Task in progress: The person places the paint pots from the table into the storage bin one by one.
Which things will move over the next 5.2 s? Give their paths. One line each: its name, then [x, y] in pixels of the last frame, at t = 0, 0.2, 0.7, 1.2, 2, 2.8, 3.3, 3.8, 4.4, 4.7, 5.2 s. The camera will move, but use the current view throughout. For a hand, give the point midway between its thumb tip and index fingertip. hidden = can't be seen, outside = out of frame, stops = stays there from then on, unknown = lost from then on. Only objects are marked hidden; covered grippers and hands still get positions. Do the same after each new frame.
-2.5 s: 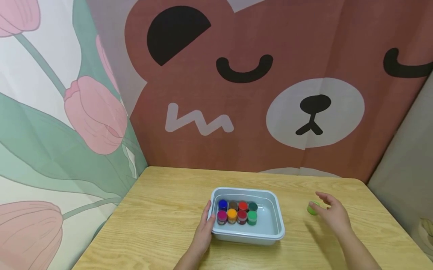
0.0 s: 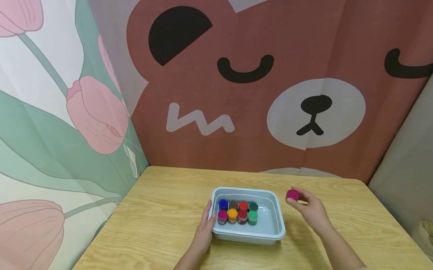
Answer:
magenta paint pot: [292, 197] [280, 196] [251, 204] [241, 213] [238, 219] [235, 227] stops
right hand: [291, 194] [278, 194] [249, 203] [238, 213] [235, 221] [235, 222] [241, 215] [265, 200] [300, 194] [312, 195] [317, 200]

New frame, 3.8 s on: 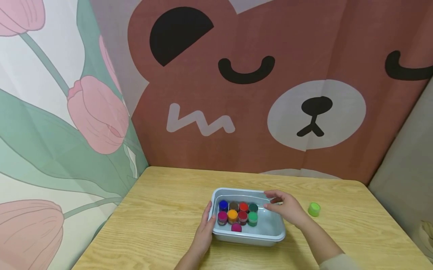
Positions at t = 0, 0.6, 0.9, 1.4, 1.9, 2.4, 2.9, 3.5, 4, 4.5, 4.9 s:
lime green paint pot: [314, 209] [314, 209] [314, 209] [314, 209] [315, 208] [315, 208] [309, 203] [296, 194] [276, 197] [257, 207] [250, 213]
right hand: [266, 201] [301, 196] [312, 196] [318, 201] [317, 204] [316, 204] [311, 199] [296, 191] [276, 194] [255, 205] [247, 214]

